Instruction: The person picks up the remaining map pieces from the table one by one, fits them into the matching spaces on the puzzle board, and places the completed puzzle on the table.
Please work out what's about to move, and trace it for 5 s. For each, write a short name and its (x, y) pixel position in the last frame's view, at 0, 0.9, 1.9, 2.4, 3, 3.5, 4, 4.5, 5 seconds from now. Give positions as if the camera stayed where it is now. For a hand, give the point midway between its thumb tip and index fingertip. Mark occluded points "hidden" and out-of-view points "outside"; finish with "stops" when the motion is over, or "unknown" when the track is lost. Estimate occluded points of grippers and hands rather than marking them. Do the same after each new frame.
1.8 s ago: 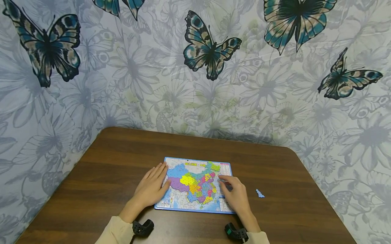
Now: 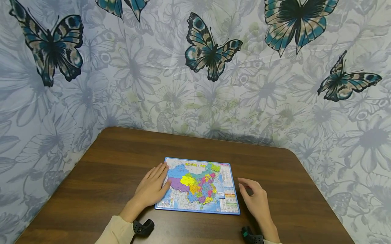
small blue map puzzle piece: (260, 195) (260, 195) (260, 195) (259, 193) (257, 192) (255, 190) (253, 189) (252, 188) (250, 187)
right hand: (240, 185) (251, 187) (250, 189) (255, 190) (253, 190) (252, 189) (252, 188) (250, 187) (249, 186)

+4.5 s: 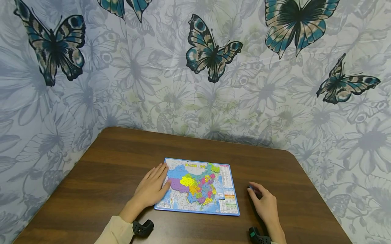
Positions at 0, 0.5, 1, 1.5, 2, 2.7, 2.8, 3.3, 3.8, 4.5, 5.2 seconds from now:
small blue map puzzle piece: (252, 188) (250, 187) (247, 186) (243, 186) (239, 185) (234, 182) (233, 182) (229, 180) (227, 177) (222, 175) (217, 174)
right hand: (250, 188) (248, 187) (246, 187) (242, 187) (239, 185) (234, 183) (233, 182) (230, 180) (227, 179) (222, 176) (217, 174)

